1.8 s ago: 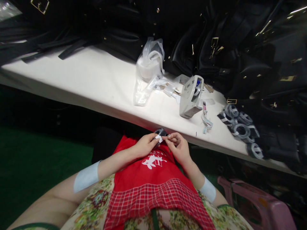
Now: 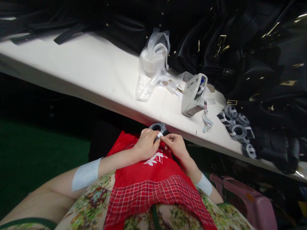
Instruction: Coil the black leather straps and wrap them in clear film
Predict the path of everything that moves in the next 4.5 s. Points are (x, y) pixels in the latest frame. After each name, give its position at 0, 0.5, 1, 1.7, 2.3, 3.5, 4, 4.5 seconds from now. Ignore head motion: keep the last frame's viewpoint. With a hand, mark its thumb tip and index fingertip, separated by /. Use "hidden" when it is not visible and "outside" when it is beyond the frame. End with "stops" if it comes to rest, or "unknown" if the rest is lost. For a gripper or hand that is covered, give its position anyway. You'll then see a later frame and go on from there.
coiled strap in clear film with white label: (158, 131) (163, 133) (161, 133) (166, 141) (178, 140) (264, 114) hidden hidden
left hand: (159, 138)/(160, 140) (161, 133)/(160, 141) (157, 127)/(157, 136) (155, 129)/(154, 139) (167, 130)/(161, 144) unknown
right hand: (161, 136)/(163, 143) (159, 135)/(164, 146) (166, 133)/(166, 137) (159, 143)/(158, 133) (168, 141)/(165, 135) (245, 121)/(248, 116) unknown

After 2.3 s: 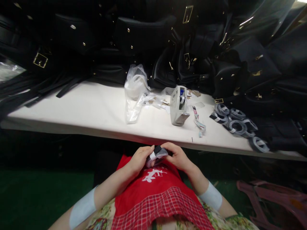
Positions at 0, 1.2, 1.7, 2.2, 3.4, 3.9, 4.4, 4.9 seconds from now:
coiled strap in clear film with white label: (157, 155) (238, 109) hidden hidden (240, 112) stops
clear film sleeve: (132, 112) (132, 112) (132, 112) (132, 112) (143, 146) (142, 162) (175, 155) (154, 142)
right hand: (162, 156)/(158, 151) (236, 115)/(237, 110) unknown

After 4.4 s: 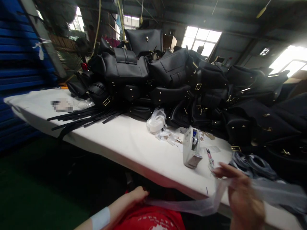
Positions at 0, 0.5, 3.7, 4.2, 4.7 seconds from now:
clear film sleeve: (187, 206) (166, 180) hidden (160, 193) (155, 187)
long black leather strap: hidden hidden hidden (181, 150) (192, 152)
left hand: (154, 190)/(149, 195) (167, 182)/(166, 182) unknown
right hand: (239, 177)/(219, 165) (155, 193)/(149, 204) unknown

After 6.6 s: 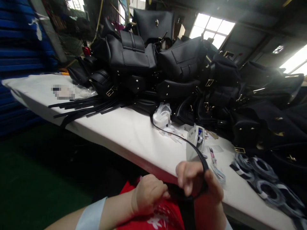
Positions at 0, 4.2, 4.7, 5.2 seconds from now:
long black leather strap: (199, 153) hidden (190, 125) (223, 67)

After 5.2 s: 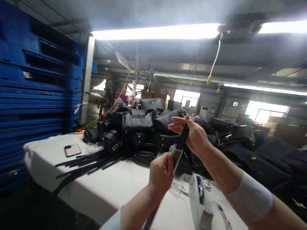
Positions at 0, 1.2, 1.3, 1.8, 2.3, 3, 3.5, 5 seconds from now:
clear film sleeve: (175, 160) (169, 208) (171, 214) outside outside outside outside hidden
long black leather strap: (182, 139) (182, 171) (187, 171) outside outside outside outside outside
left hand: (170, 153)/(171, 167) (184, 155)/(187, 165) (189, 157)/(191, 168) outside outside outside (178, 194)/(181, 191) outside
right hand: (184, 118)/(171, 124) (193, 147)/(180, 148) (195, 152)/(184, 152) (265, 196)/(249, 200) outside outside outside outside

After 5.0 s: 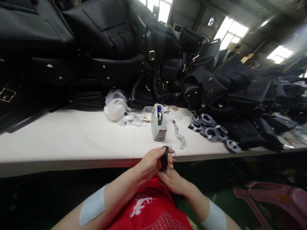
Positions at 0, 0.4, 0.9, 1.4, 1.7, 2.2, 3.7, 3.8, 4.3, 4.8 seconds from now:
clear film sleeve: hidden (174, 158) (160, 159) (162, 161) (161, 164) (162, 161) (144, 159) (143, 157) (144, 164) (147, 181)
long black leather strap: (165, 158) (174, 158) (157, 151) (162, 161) (160, 158) (162, 161) (144, 159) (143, 157) (144, 164) (147, 181)
left hand: (166, 147)/(172, 152) (168, 161)/(165, 174) (163, 151)/(160, 154) (160, 144)/(163, 163) (159, 143)/(164, 150) (162, 146)/(162, 167) (142, 140)/(146, 157) (140, 141)/(146, 155) (150, 148)/(147, 155) (147, 158)/(148, 155)
right hand: (156, 171)/(153, 177) (178, 157)/(174, 157) (161, 175)/(153, 180) (165, 168)/(162, 156) (155, 186)/(147, 192) (173, 159)/(170, 164) (151, 160)/(143, 157) (148, 159)/(143, 155) (148, 163)/(146, 162) (148, 179)/(148, 178)

